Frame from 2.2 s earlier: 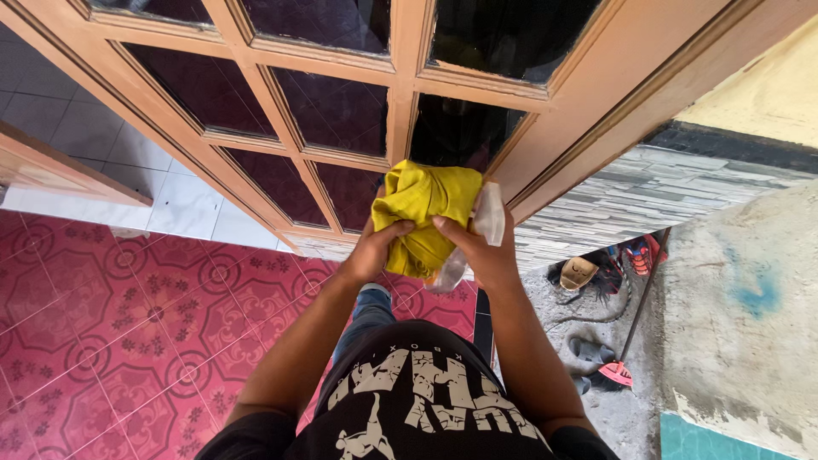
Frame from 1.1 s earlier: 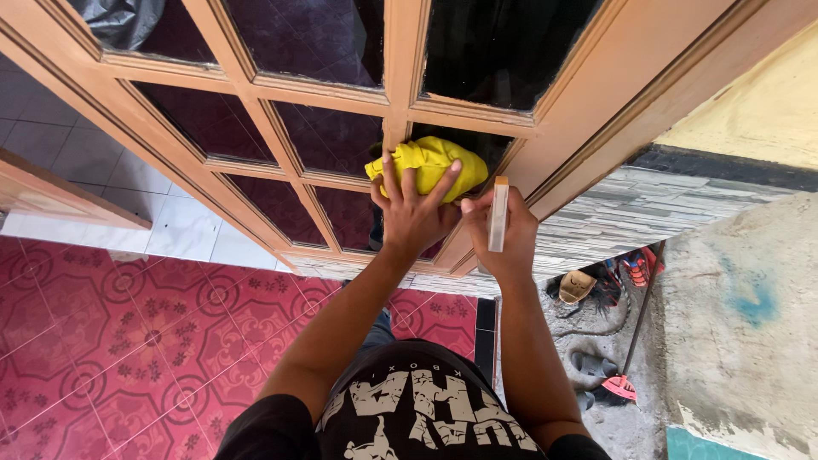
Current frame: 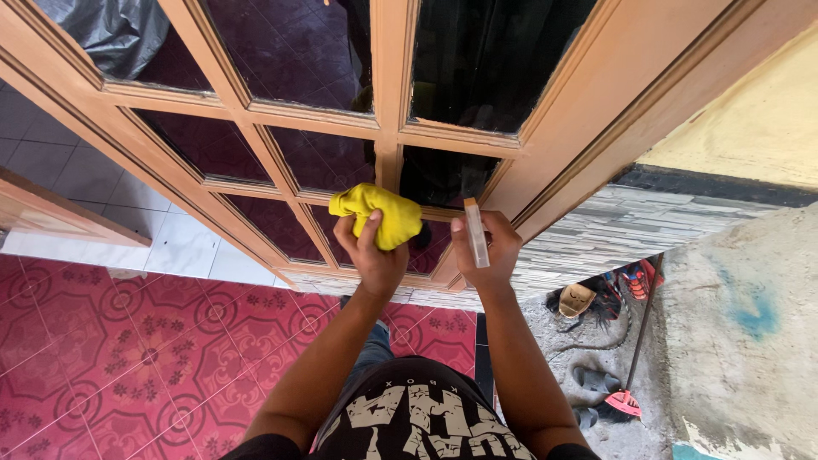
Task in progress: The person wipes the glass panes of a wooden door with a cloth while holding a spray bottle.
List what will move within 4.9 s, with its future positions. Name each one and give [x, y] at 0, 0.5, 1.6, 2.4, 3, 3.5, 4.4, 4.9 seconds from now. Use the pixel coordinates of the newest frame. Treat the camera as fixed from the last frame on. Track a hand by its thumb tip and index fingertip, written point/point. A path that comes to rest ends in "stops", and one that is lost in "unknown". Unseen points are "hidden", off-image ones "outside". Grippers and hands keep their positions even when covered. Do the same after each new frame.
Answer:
yellow cloth: [380, 213] [434, 209] [444, 174] [409, 180] [401, 182] [421, 190] [408, 210] [405, 219]
clear spray bottle with orange nozzle: [474, 239] [506, 256] [502, 262] [502, 270] [494, 269] [492, 259] [485, 265] [487, 268]
left hand: [397, 225]/[374, 214] [463, 240]/[462, 213] [472, 193]/[479, 181] [412, 192]/[425, 188] [427, 205]/[429, 198] [446, 218]/[449, 205] [433, 237]/[427, 217] [422, 243]/[428, 226]
right hand: [455, 221]/[468, 221] [507, 231]/[502, 228] [508, 238]/[500, 234] [508, 246]/[502, 239] [497, 244]/[493, 239] [485, 233]/[482, 229] [477, 235]/[476, 237] [480, 239]/[477, 238]

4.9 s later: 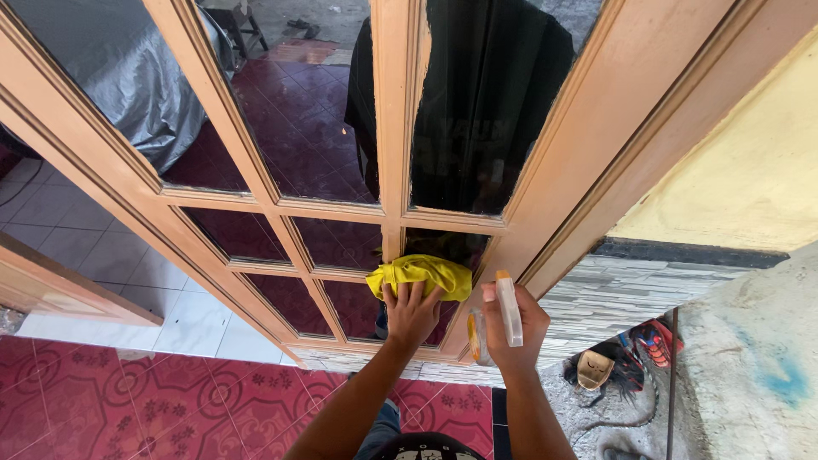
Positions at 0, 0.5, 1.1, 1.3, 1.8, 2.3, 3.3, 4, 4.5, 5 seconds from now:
yellow cloth: [421, 277] [421, 271] [415, 242] [413, 276] [414, 259] [423, 247] [445, 243] [466, 251] [424, 253] [418, 291]
left hand: [437, 300]/[442, 283] [439, 289]/[451, 269] [424, 254]/[430, 243] [419, 286]/[424, 274] [422, 275]/[418, 253] [431, 266]/[433, 246] [463, 267]/[453, 237] [467, 275]/[482, 247] [433, 273]/[422, 243] [423, 308]/[419, 280]
right hand: [489, 293]/[486, 291] [480, 291]/[478, 289] [486, 293]/[485, 290] [491, 295]/[488, 291] [490, 300]/[488, 294] [491, 296]/[491, 291] [499, 293]/[495, 291] [506, 297]/[499, 292] [487, 299]/[483, 296] [497, 302]/[492, 299]

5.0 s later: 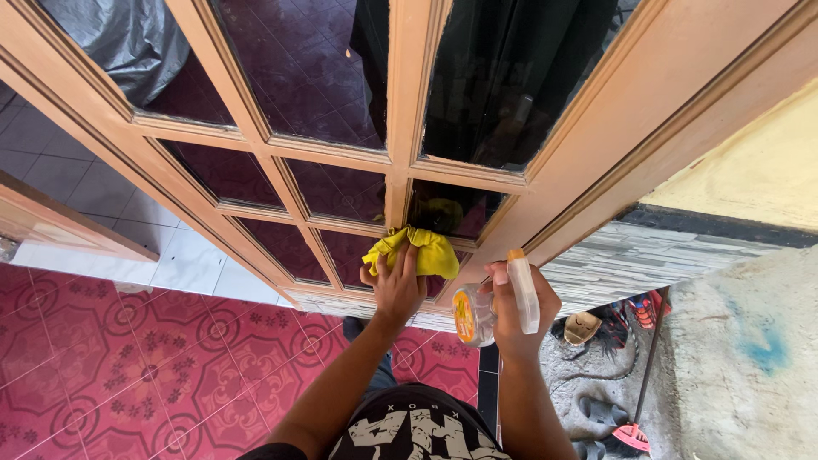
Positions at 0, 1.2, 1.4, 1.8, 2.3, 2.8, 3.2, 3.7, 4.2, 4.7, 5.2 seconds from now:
yellow cloth: [413, 253] [454, 202] [445, 221] [438, 224] [411, 230] [399, 243] [357, 205] [364, 200] [428, 228] [440, 204] [437, 227]
clear spray bottle with orange nozzle: [497, 303] [522, 307] [524, 309] [525, 307] [499, 290] [478, 275] [475, 265] [483, 277] [499, 283] [520, 284] [517, 287]
left hand: [418, 271]/[414, 243] [485, 219]/[487, 203] [476, 234]/[477, 224] [455, 238]/[463, 228] [429, 248]/[426, 246] [407, 258]/[396, 242] [372, 223]/[354, 209] [411, 224]/[366, 200] [453, 257]/[441, 242] [463, 223]/[459, 218] [464, 253]/[461, 245]
right hand: [502, 274]/[495, 270] [533, 277]/[524, 272] [532, 278]/[526, 273] [532, 276]/[526, 272] [491, 262]/[487, 262] [463, 253]/[465, 265] [461, 245]/[461, 251] [472, 252]/[470, 253] [498, 258]/[494, 256] [521, 259]/[517, 256] [515, 260]/[511, 257]

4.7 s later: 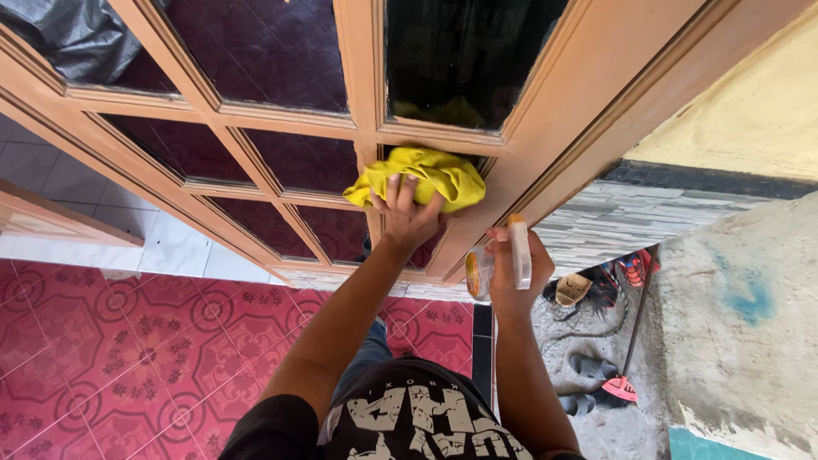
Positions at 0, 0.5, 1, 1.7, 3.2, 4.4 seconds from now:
yellow cloth: [419, 180] [417, 204] [429, 188] [417, 212] [389, 174] [384, 202]
clear spray bottle with orange nozzle: [501, 261] [498, 263] [505, 259] [496, 262] [474, 274] [478, 280]
left hand: [444, 199]/[439, 193] [447, 230]/[443, 222] [467, 214]/[466, 191] [455, 233]/[454, 208] [418, 192]/[429, 184] [440, 225]/[411, 202]
right hand: [502, 235]/[498, 232] [495, 236]/[491, 233] [506, 233]/[502, 227] [498, 235]/[491, 233] [472, 249]/[465, 247] [475, 252]/[470, 248]

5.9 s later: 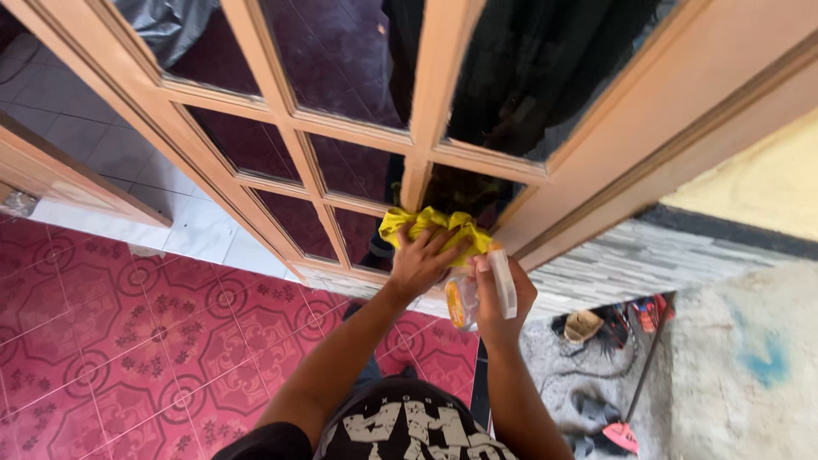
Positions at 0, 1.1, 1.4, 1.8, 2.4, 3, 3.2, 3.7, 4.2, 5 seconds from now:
yellow cloth: [435, 235] [172, 171] [76, 90] [103, 132] [75, 17] outside [130, 101] [123, 50] outside outside
clear spray bottle with orange nozzle: [482, 291] [289, 230] [183, 199] [171, 193] [216, 204] [222, 201] stops
left hand: [453, 262]/[468, 239] [220, 193]/[179, 173] [153, 133]/[92, 92] [169, 155]/[107, 127] [174, 81]/[110, 1] [179, 66]/outside [205, 135]/[179, 88] [207, 100]/[173, 48] [154, 45]/outside [143, 31]/outside
right hand: [484, 262]/[478, 262] [271, 206]/[274, 204] [150, 172]/[160, 175] [154, 165]/[149, 162] [202, 168]/[208, 159] [214, 169]/[219, 165] [215, 170]/[220, 166] [218, 170]/[225, 168] [215, 174]/[220, 160] [210, 175]/[215, 162]

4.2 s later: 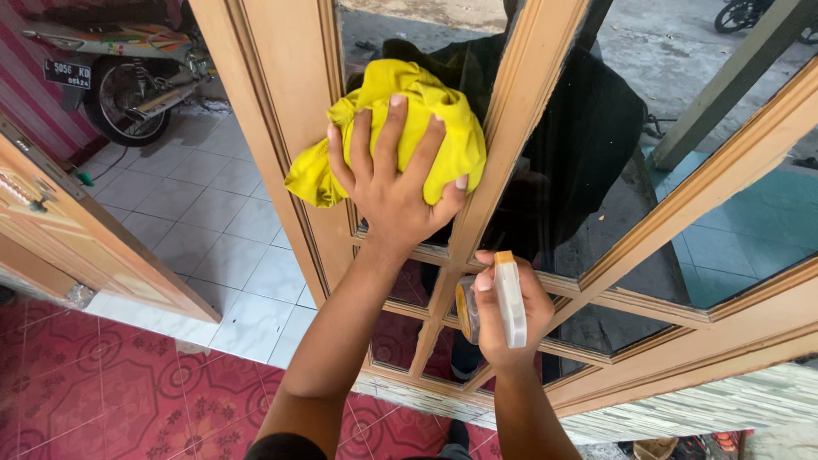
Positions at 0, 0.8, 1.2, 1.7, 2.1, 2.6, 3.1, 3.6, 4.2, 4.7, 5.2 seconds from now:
yellow cloth: [394, 134] [402, 121] [401, 169] [396, 230] [414, 105] [414, 163] [399, 224] [397, 199] [392, 214] [397, 61] [390, 192]
clear spray bottle with orange nozzle: [495, 304] [491, 304] [494, 304] [487, 306] [469, 312] [470, 313] [483, 307] [498, 311] [493, 316] [492, 314] [485, 322]
left hand: [456, 174]/[434, 129] [465, 166]/[451, 112] [462, 204]/[447, 160] [446, 253]/[430, 218] [475, 163]/[471, 97] [469, 216]/[464, 161] [454, 250]/[438, 210] [454, 228]/[434, 187] [448, 237]/[423, 199] [469, 124]/[453, 53] [448, 223]/[431, 179]
right hand: [481, 277]/[481, 264] [477, 278]/[477, 266] [482, 276]/[481, 267] [479, 273]/[474, 269] [458, 282]/[453, 281] [465, 286]/[459, 284] [478, 279]/[470, 274] [492, 279]/[488, 266] [462, 296]/[475, 280] [463, 285]/[479, 293] [460, 295]/[467, 294]

